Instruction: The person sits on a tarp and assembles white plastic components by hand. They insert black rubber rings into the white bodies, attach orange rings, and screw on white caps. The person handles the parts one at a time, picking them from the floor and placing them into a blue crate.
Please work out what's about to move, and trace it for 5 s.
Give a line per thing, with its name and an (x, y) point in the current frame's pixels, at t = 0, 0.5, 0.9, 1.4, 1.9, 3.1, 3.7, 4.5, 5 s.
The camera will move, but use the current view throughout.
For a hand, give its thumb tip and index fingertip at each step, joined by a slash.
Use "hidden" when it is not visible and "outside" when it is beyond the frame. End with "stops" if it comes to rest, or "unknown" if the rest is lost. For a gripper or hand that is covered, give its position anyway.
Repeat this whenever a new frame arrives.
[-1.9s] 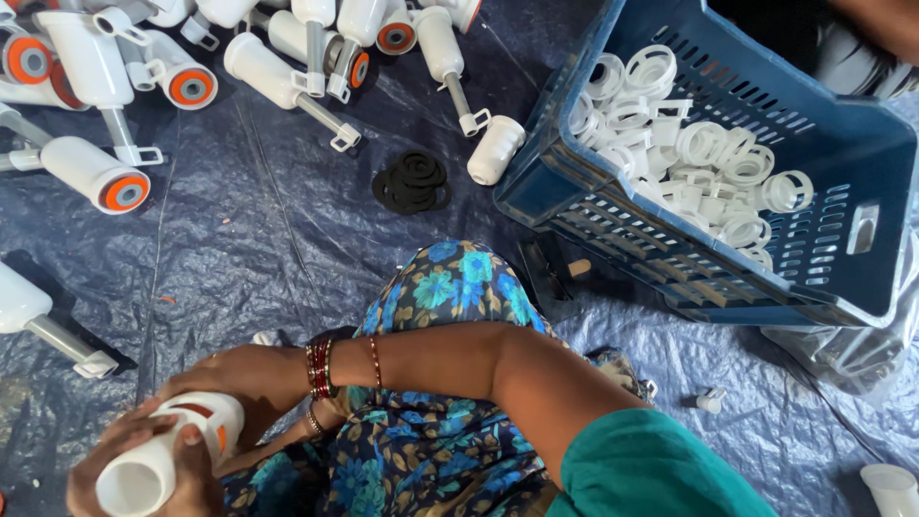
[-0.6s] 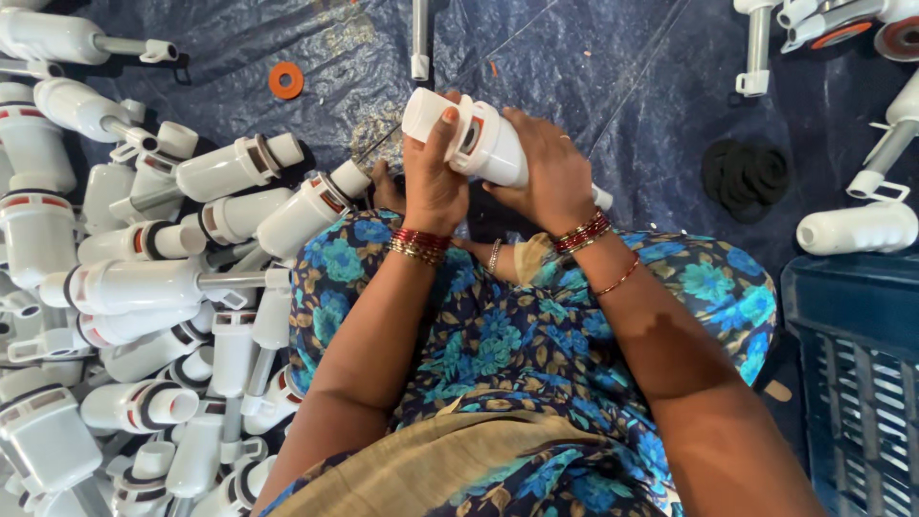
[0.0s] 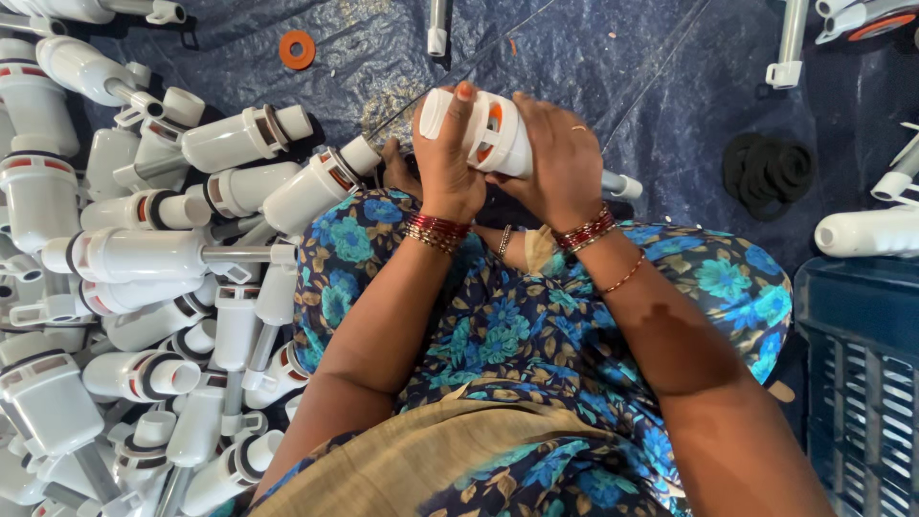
left hand: (460, 92)/(459, 90) (478, 101)/(463, 88) (482, 114)/(468, 92) (495, 106)/(467, 74) (478, 121)/(470, 95) (476, 113)/(460, 96) (511, 140)/(492, 108) (506, 144)/(486, 112) (474, 110)/(453, 74)
right hand: (490, 179)/(519, 96) (491, 171)/(518, 106) (492, 187)/(509, 118) (486, 174)/(511, 102) (484, 194)/(506, 109) (477, 171)/(514, 112) (474, 182)/(511, 125) (473, 209)/(496, 105) (479, 196)/(503, 104)

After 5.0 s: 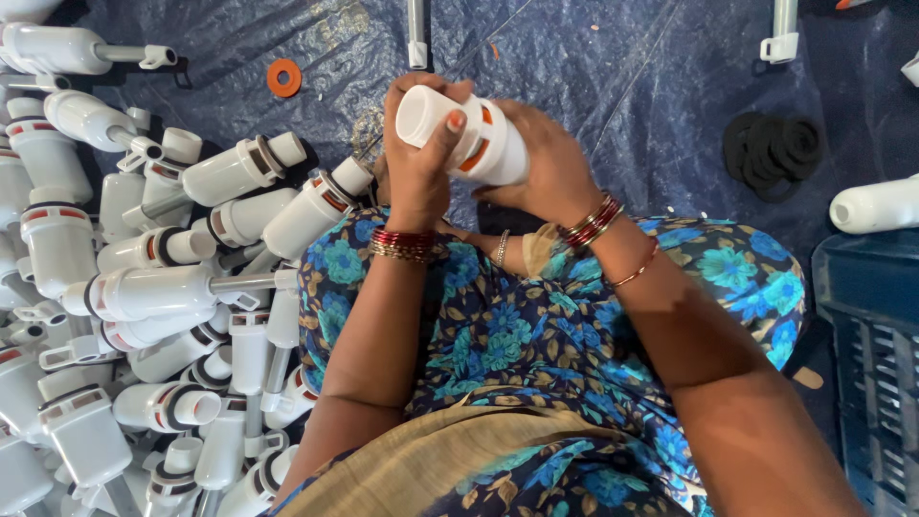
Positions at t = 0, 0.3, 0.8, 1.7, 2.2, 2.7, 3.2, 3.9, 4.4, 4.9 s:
white valve assembly with slotted cap: (471, 136) (464, 142) (469, 141) (475, 156) (489, 175) (528, 160) (515, 161) (521, 156) (527, 153) (535, 159)
black rubber ring: hidden hidden hidden hidden hidden hidden hidden hidden (742, 72) (529, 159)
left hand: (457, 119)/(435, 84) (432, 115)/(426, 96) (452, 117)/(435, 102) (480, 153)/(458, 124) (523, 177)/(494, 144) (552, 187)/(539, 135) (542, 180)/(519, 128) (546, 177)/(527, 122) (550, 177)/(536, 126) (492, 186)/(531, 120)
right hand: (476, 202)/(491, 108) (472, 199)/(490, 108) (470, 191)/(494, 101) (476, 200)/(487, 125) (553, 173)/(562, 102) (780, 124)/(803, 129) (764, 140)/(800, 141) (859, 111)/(865, 116) (780, 69)/(773, 64) (574, 141)/(556, 130)

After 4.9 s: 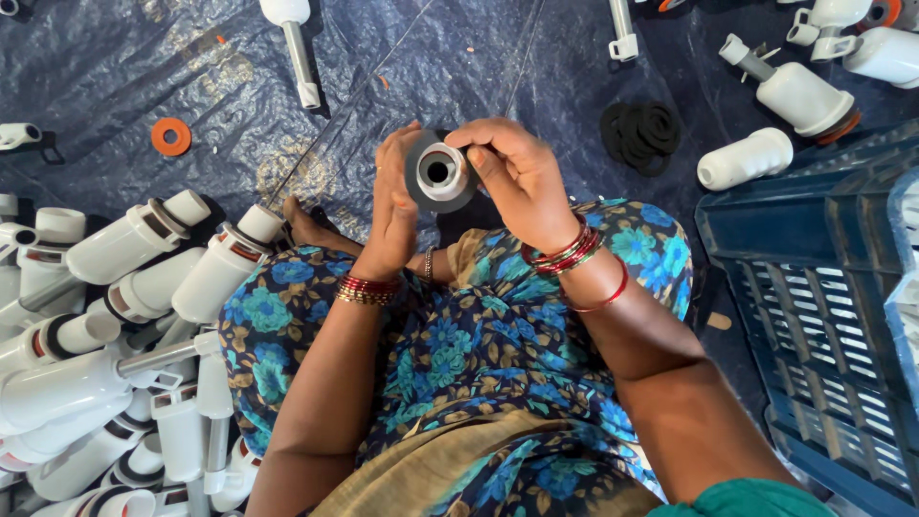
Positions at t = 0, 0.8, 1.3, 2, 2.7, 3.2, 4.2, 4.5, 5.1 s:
white valve assembly with slotted cap: (441, 171) (434, 167) (434, 154) (435, 148) (436, 141) (430, 146) (18, 271) (68, 268) (68, 268)
left hand: (404, 201)/(431, 137) (411, 175)/(414, 130) (412, 166)/(412, 119) (416, 162)/(419, 118) (412, 154)/(416, 117) (406, 159)/(416, 122) (93, 214)/(13, 289) (303, 171)/(239, 143) (366, 146)/(349, 121)
right hand: (472, 149)/(453, 141) (441, 176)/(434, 130) (440, 178)/(437, 111) (436, 181)/(436, 113) (436, 175)/(434, 104) (431, 180)/(426, 111) (541, 47)/(561, 7) (581, 67)/(608, 42) (558, 80)/(555, 67)

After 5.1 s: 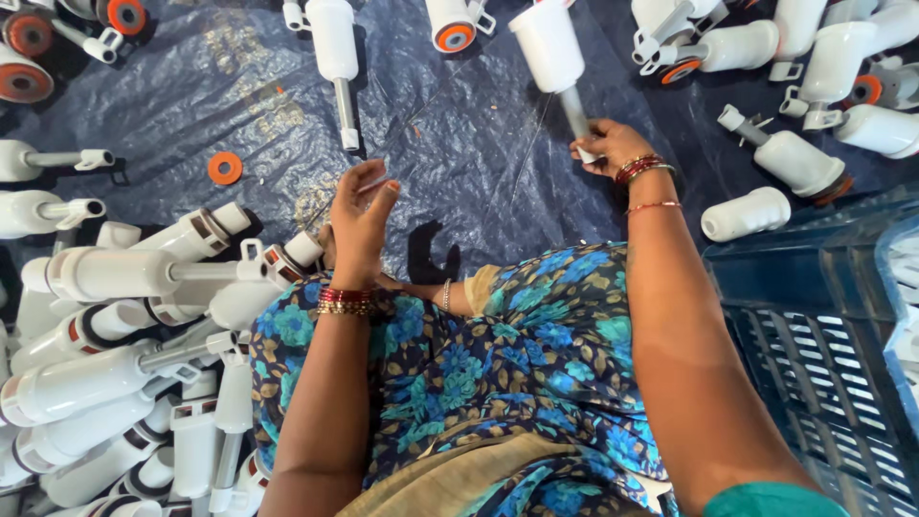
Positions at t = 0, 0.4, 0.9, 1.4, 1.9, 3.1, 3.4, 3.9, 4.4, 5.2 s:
white valve body with orange ring: (550, 50) (474, 169) (469, 193) (433, 196) (429, 194) (396, 203) (394, 203) (412, 202) (431, 197) (439, 193)
white slotted cap: hidden hidden hidden hidden hidden outside outside outside (583, 210) (571, 176)
white slotted cap: hidden hidden hidden hidden hidden hidden hidden outside (597, 170) (604, 142)
left hand: (392, 186)/(379, 164) (428, 195)/(379, 131) (437, 216)/(412, 170) (409, 194)/(386, 192) (398, 189)/(375, 187) (332, 203)/(318, 200) (333, 203)/(320, 201) (364, 201)/(348, 194) (401, 192)/(383, 185) (394, 201)/(393, 181)
right hand: (570, 138)/(568, 126) (521, 192)/(508, 169) (517, 196)/(502, 171) (603, 145)/(618, 110) (612, 317)/(621, 299) (847, 280)/outside outside outside (586, 182)/(587, 151) (885, 267)/(905, 241)

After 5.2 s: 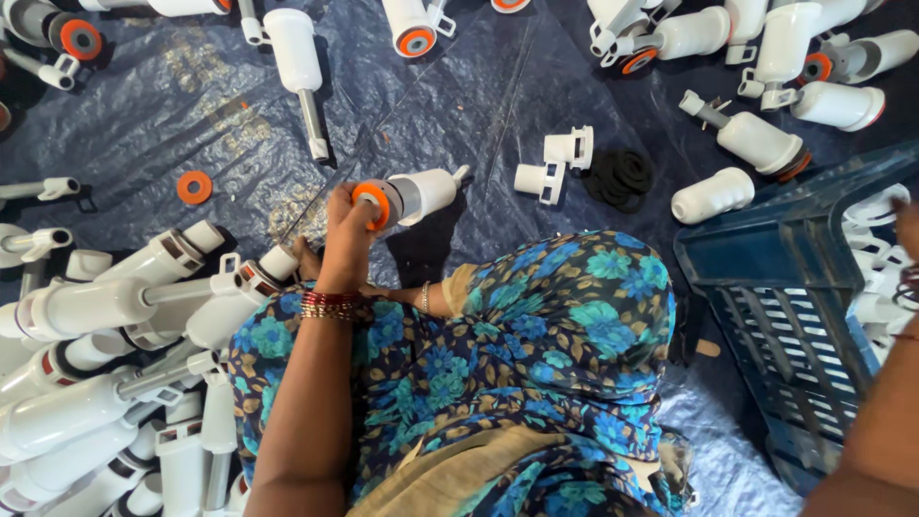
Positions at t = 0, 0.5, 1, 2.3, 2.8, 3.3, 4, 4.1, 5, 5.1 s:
white valve body with orange ring: (414, 195) (392, 196) (402, 194) (416, 192) (415, 190) (419, 191) (383, 204) (382, 204) (409, 192) (411, 190)
white slotted cap: hidden hidden outside (572, 185) stops
white slotted cap: hidden hidden outside (602, 212) stops
white slotted cap: hidden hidden hidden hidden hidden hidden hidden hidden (854, 181) (651, 183)
white slotted cap: hidden hidden hidden hidden hidden hidden hidden hidden outside (695, 153)
left hand: (371, 207)/(369, 187) (335, 213)/(332, 201) (352, 208)/(353, 190) (372, 202)/(369, 185) (374, 199)/(373, 181) (376, 201)/(374, 185) (326, 220)/(323, 202) (319, 222)/(315, 204) (359, 203)/(361, 186) (366, 201)/(367, 184)
right hand: (850, 235)/(868, 210) (810, 283)/(831, 268) (878, 256)/outside (620, 189)/(623, 165) (609, 199)/(599, 170) (625, 184)/(631, 157) (814, 318)/(829, 297) (797, 316)/(814, 295) (851, 206)/outside (678, 194)/(712, 165)

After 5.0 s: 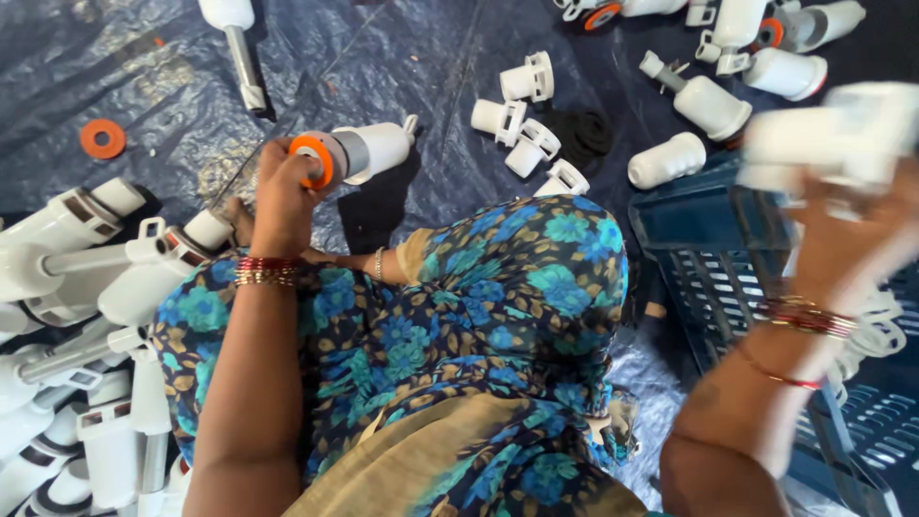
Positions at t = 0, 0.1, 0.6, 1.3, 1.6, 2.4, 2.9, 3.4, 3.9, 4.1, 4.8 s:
white valve body with orange ring: (362, 152) (365, 150) (373, 148) (334, 163) (324, 166) (323, 168) (327, 169) (362, 153) (300, 127) (311, 123) (352, 135)
white slotted cap: (531, 148) (531, 148) (531, 148) (531, 148) (531, 148) (531, 148) (531, 148) (531, 148) (531, 148) (531, 148) (512, 125)
white slotted cap: (797, 148) (611, 146) (456, 141) stops
white slotted cap: (869, 129) (655, 116) (498, 193) (500, 191) (500, 191) (500, 191) (500, 191) (500, 191) (500, 191) (500, 191) hidden
white slotted cap: hidden hidden hidden hidden hidden hidden hidden (836, 203) (401, 187) (443, 167) (403, 167)
white slotted cap: hidden hidden hidden hidden hidden hidden hidden (849, 291) (486, 170) (506, 158) (487, 162)
left hand: (306, 163)/(308, 144) (314, 161)/(316, 142) (326, 156)/(326, 139) (262, 178)/(261, 163) (240, 178)/(244, 166) (236, 188)/(240, 173) (245, 188)/(249, 176) (306, 166)/(307, 152) (268, 134)/(263, 130) (283, 133)/(273, 122) (348, 150)/(340, 132)
right hand: (790, 174)/(851, 169) (635, 159)/(668, 130) (490, 150)/(513, 126) (732, 208)/(750, 196) (695, 206)/(705, 200) (742, 191)/(748, 204) (758, 226)/(748, 211) (838, 226)/(837, 181) (422, 188)/(422, 186) (454, 177)/(458, 167) (522, 137)/(530, 98)

